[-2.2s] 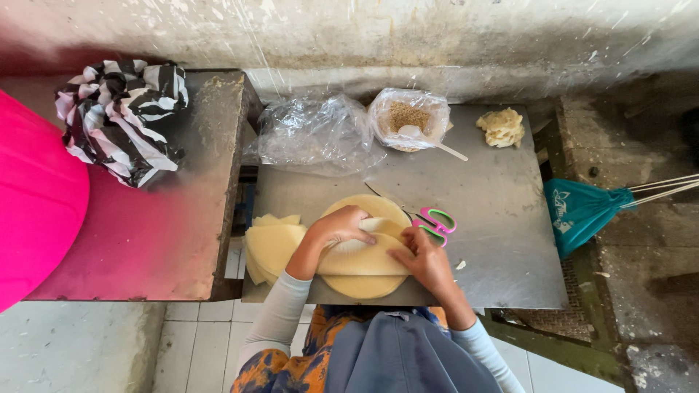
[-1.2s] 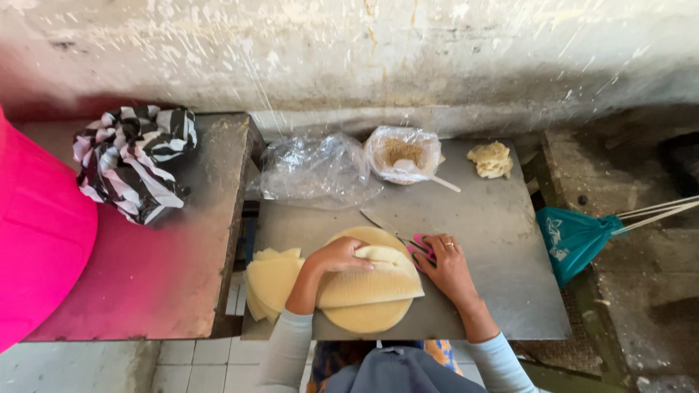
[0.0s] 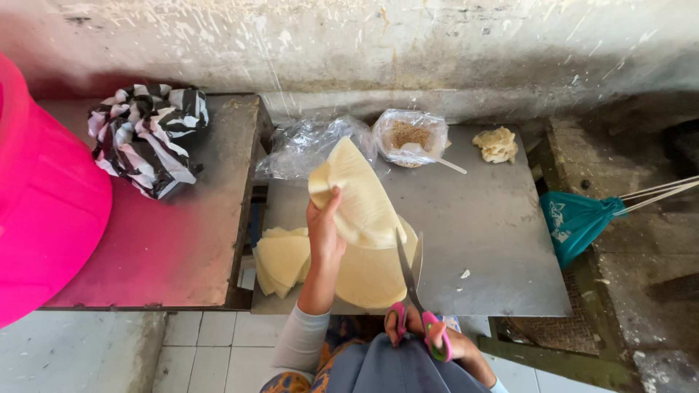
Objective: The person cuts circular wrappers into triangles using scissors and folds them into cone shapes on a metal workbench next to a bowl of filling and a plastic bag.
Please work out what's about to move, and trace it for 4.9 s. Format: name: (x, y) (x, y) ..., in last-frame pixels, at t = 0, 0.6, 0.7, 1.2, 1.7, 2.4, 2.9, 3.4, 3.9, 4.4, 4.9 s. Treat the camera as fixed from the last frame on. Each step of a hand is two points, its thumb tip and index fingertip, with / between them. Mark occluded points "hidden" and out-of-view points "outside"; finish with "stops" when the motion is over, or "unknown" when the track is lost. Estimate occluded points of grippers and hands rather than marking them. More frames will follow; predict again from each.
pink and green handled scissors: (416, 299) (417, 300) (415, 300) (409, 303) (402, 312) (394, 315) (386, 314) (386, 309) (378, 309) (383, 299) (391, 286)
bunch of pale yellow wrapper sheets: (355, 196) (350, 195) (351, 195) (334, 210) (344, 221) (347, 233) (341, 246) (345, 248) (354, 255) (358, 245) (369, 249)
left hand: (336, 191)/(333, 180) (325, 197)/(322, 181) (326, 204)/(322, 184) (311, 221)/(308, 191) (331, 232)/(330, 202) (342, 238)/(339, 206) (316, 231)/(353, 236) (324, 234)/(354, 229) (344, 242)/(367, 242) (346, 231)/(357, 218) (359, 240)/(362, 220)
right hand: (443, 329)/(399, 334) (449, 343)/(410, 338) (446, 342)/(409, 334) (404, 320)/(400, 327) (413, 343)/(387, 330) (400, 348)/(379, 332) (403, 348)/(373, 322) (384, 339)/(371, 314) (377, 338)/(363, 321) (374, 323)/(378, 322) (371, 303)/(377, 310)

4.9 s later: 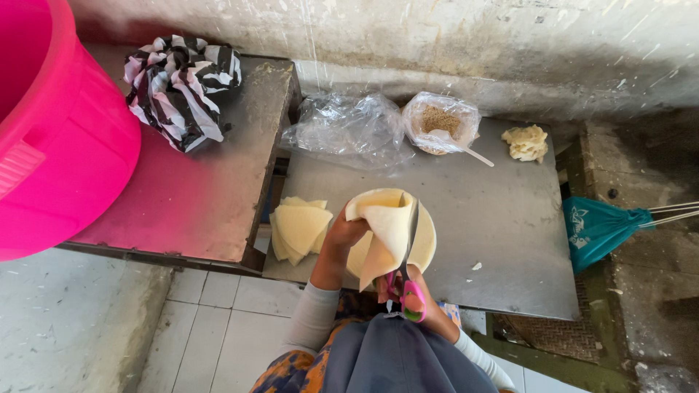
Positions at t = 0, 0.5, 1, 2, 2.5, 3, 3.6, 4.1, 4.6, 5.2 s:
pink and green handled scissors: (404, 267) (422, 243) (435, 246) (465, 214) (477, 210) (479, 219) stops
bunch of pale yellow wrapper sheets: (384, 230) (393, 225) (395, 229) (389, 231) (395, 207) (404, 200) (410, 205) (409, 213) (381, 233) (377, 217)
bunch of pale yellow cut wrapper pieces: hidden hidden hidden hidden hidden hidden hidden hidden (450, 235) (424, 243)
left hand: (376, 220)/(382, 200) (381, 223)/(387, 216) (381, 226)/(386, 222) (377, 221)/(379, 215) (387, 201)/(386, 195) (396, 199)/(404, 190) (398, 196)/(400, 180) (398, 197)/(399, 181) (365, 219)/(354, 200) (379, 222)/(420, 218)
right hand: (383, 281)/(387, 289) (442, 261)/(407, 278) (446, 261)/(408, 274) (461, 237)/(483, 229) (451, 231)/(460, 222) (404, 227)/(408, 211) (415, 219)/(414, 208) (425, 214)/(423, 209) (469, 214)/(461, 211) (446, 232)/(439, 227)

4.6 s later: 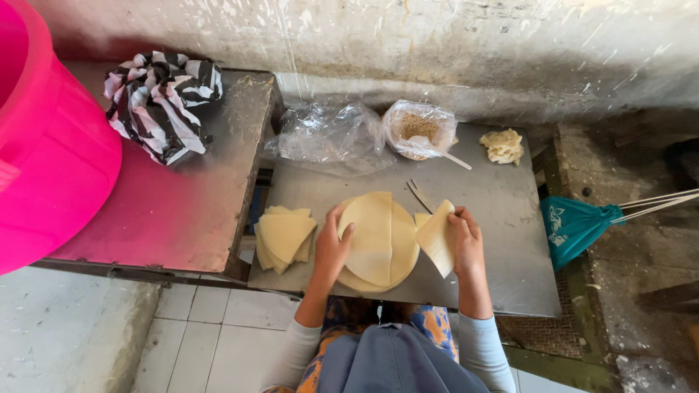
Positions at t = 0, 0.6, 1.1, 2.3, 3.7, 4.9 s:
bunch of pale yellow wrapper sheets: (367, 237) (362, 222) stops
bunch of pale yellow cut wrapper pieces: (436, 237) (409, 245) (405, 235) (399, 242) stops
left hand: (352, 224)/(341, 205) (365, 227)/(406, 222) (382, 213)/(404, 212) (381, 226)/(399, 206) (393, 256)/(395, 236) (378, 250)/(369, 245)
right hand: (454, 216)/(446, 214) (430, 234)/(424, 230) (430, 265)/(414, 254) (408, 238)/(416, 231) (409, 246)/(420, 240) (425, 248)/(426, 240)

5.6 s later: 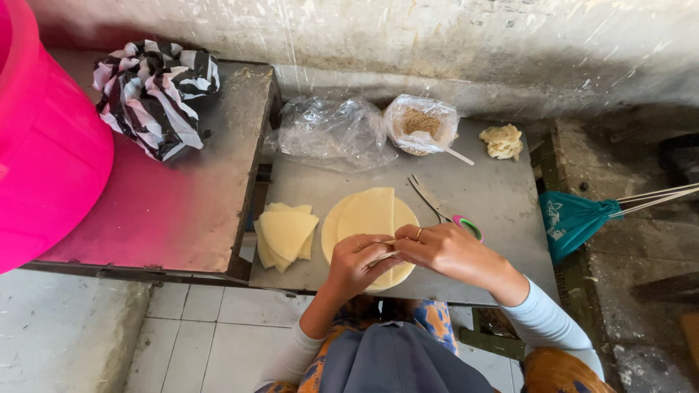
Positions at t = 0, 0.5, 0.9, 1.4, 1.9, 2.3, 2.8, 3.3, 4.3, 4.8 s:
pink and green handled scissors: (443, 215) (441, 219) (445, 219) (445, 219) (439, 259) (403, 282) (405, 272) (402, 274) (398, 275) (396, 265)
bunch of pale yellow cut wrapper pieces: (384, 251) (352, 225) (354, 217) (352, 214) (343, 202) (344, 202) (358, 216) (357, 227) (367, 234) (368, 238)
left hand: (401, 259)/(393, 250) (335, 212)/(343, 211) (340, 198)/(349, 200) (336, 195)/(346, 196) (325, 185)/(338, 185) (323, 184)/(329, 183) (343, 206)/(342, 197) (340, 223)/(336, 224) (358, 231)/(353, 229) (362, 231)/(357, 229)
right hand: (405, 257)/(399, 246) (445, 240)/(453, 221) (450, 246)/(459, 224) (450, 244)/(467, 232) (421, 291)/(414, 284) (433, 310)/(392, 309) (440, 295)/(393, 299) (444, 299)/(397, 304) (405, 297)/(396, 300) (399, 280)/(398, 297)

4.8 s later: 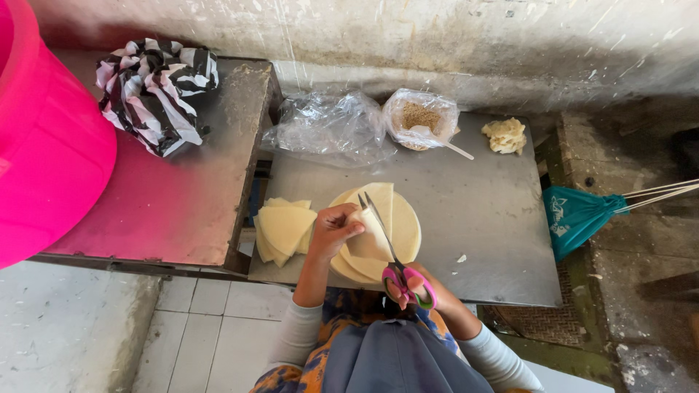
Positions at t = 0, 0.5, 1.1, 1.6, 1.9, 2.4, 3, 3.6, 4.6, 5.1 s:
pink and green handled scissors: (396, 262) (406, 239) (403, 224) (406, 219) (406, 219) (406, 219) (406, 219) (406, 219) (395, 210) (412, 216)
bunch of pale yellow cut wrapper pieces: (369, 235) (348, 217) (342, 234) (371, 235) (365, 237) (391, 264) (385, 269) (374, 261) (284, 221) (284, 225)
left hand: (363, 228)/(358, 226) (333, 214)/(339, 207) (337, 222)/(350, 215) (360, 225)/(367, 222) (351, 240)/(362, 232) (389, 233)/(406, 235) (389, 236)/(406, 238) (355, 242)/(382, 241) (307, 233)/(288, 219) (354, 268)/(354, 233)
right hand: (400, 277)/(399, 294) (397, 254)/(408, 254) (407, 237)/(414, 227) (406, 238)/(381, 224) (394, 237)/(388, 221) (411, 276)/(395, 271) (384, 264)/(368, 247) (374, 247)/(379, 237) (392, 231)/(392, 214) (419, 230)/(418, 216)

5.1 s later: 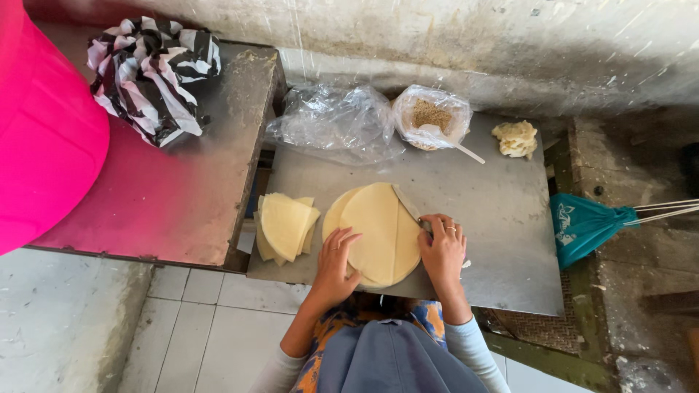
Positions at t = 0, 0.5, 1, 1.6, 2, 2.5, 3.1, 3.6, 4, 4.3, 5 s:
pink and green handled scissors: (417, 217) (430, 217) (438, 232) stops
bunch of pale yellow wrapper sheets: (372, 233) (371, 229) (376, 231) (374, 231) (368, 239) (368, 233) (377, 236) (380, 250) (410, 236) (441, 186) (434, 164)
left hand: (357, 270)/(358, 234) (359, 275)/(368, 248) (363, 272)/(370, 249) (363, 253)/(353, 246) (353, 251)/(343, 254) (357, 242)/(337, 231) (364, 232)/(351, 221) (367, 234)/(361, 224) (393, 217)/(393, 202) (420, 180)/(424, 159) (412, 177)/(415, 167)
right hand: (424, 233)/(424, 219) (418, 242)/(419, 227) (395, 260)/(397, 229) (382, 244)/(385, 233) (375, 241)/(380, 233) (370, 237)/(375, 232) (368, 236)/(375, 232) (395, 220)/(401, 211) (431, 200)/(416, 191) (462, 166)/(427, 167) (434, 175)/(450, 157)

